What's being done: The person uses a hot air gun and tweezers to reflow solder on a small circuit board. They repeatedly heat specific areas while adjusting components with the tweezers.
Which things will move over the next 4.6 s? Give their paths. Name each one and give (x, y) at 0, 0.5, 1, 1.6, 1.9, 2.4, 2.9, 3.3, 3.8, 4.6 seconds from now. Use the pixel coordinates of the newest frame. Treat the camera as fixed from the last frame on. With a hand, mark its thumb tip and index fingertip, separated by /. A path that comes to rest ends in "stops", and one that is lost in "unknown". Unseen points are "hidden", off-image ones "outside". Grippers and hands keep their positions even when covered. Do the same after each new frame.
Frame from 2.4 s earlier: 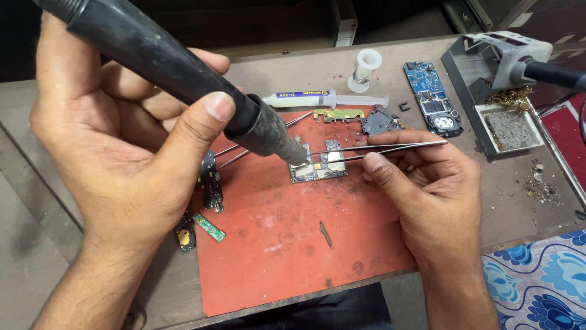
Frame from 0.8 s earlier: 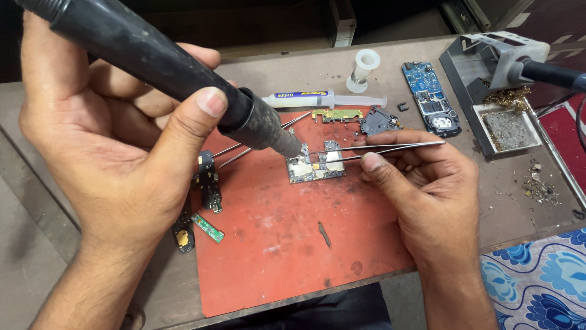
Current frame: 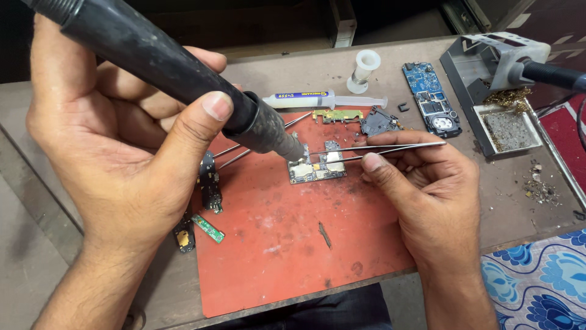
left hand: (217, 91)/outside (220, 91)/outside (219, 89)/outside (206, 97)/(99, 6) (214, 95)/outside (216, 90)/outside (216, 90)/outside (217, 90)/outside stops

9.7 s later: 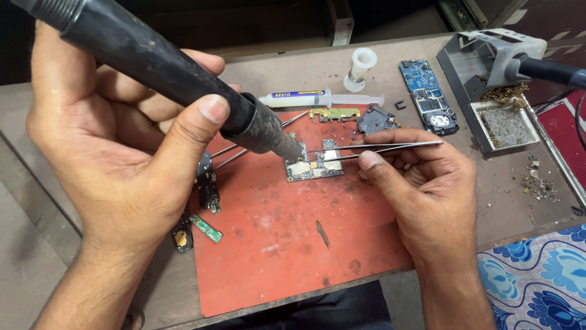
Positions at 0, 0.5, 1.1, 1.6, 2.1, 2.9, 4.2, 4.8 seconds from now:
black hot air gun: (172, 74) (169, 73) (169, 72) (167, 71) (169, 72) (173, 75) (214, 65) (231, 66)
left hand: (208, 95)/outside (210, 91)/outside (212, 91)/outside (210, 89)/outside (212, 92)/outside (212, 94)/outside (237, 77)/outside (247, 76)/outside

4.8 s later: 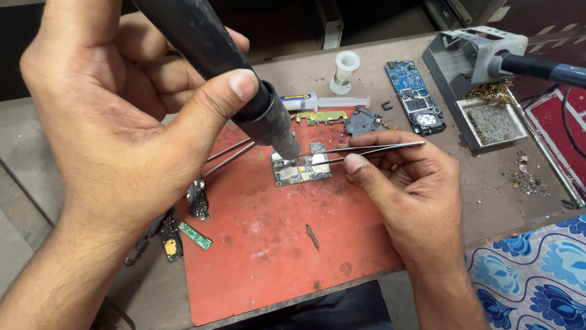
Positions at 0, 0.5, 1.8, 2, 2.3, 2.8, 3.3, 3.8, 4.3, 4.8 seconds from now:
left hand: (236, 74)/outside (238, 65)/outside (237, 70)/outside (235, 70)/outside (239, 79)/outside (241, 70)/outside (241, 70)/outside (245, 81)/outside (233, 85)/(173, 6) (237, 83)/outside

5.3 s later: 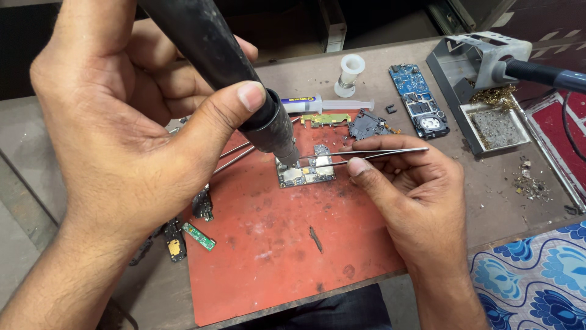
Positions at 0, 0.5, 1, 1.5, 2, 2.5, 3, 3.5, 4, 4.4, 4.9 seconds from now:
left hand: (243, 79)/outside (237, 86)/outside (244, 84)/outside (245, 75)/outside (240, 84)/outside (233, 89)/outside (245, 79)/outside (243, 78)/outside (239, 79)/outside (244, 77)/outside (244, 79)/outside
right hand: (352, 166)/(359, 143) (352, 167)/(360, 144) (353, 167)/(361, 144) (353, 167)/(360, 144) (354, 167)/(360, 145) (354, 166)/(360, 144) (354, 166)/(360, 144) (361, 156)/(366, 146) stops

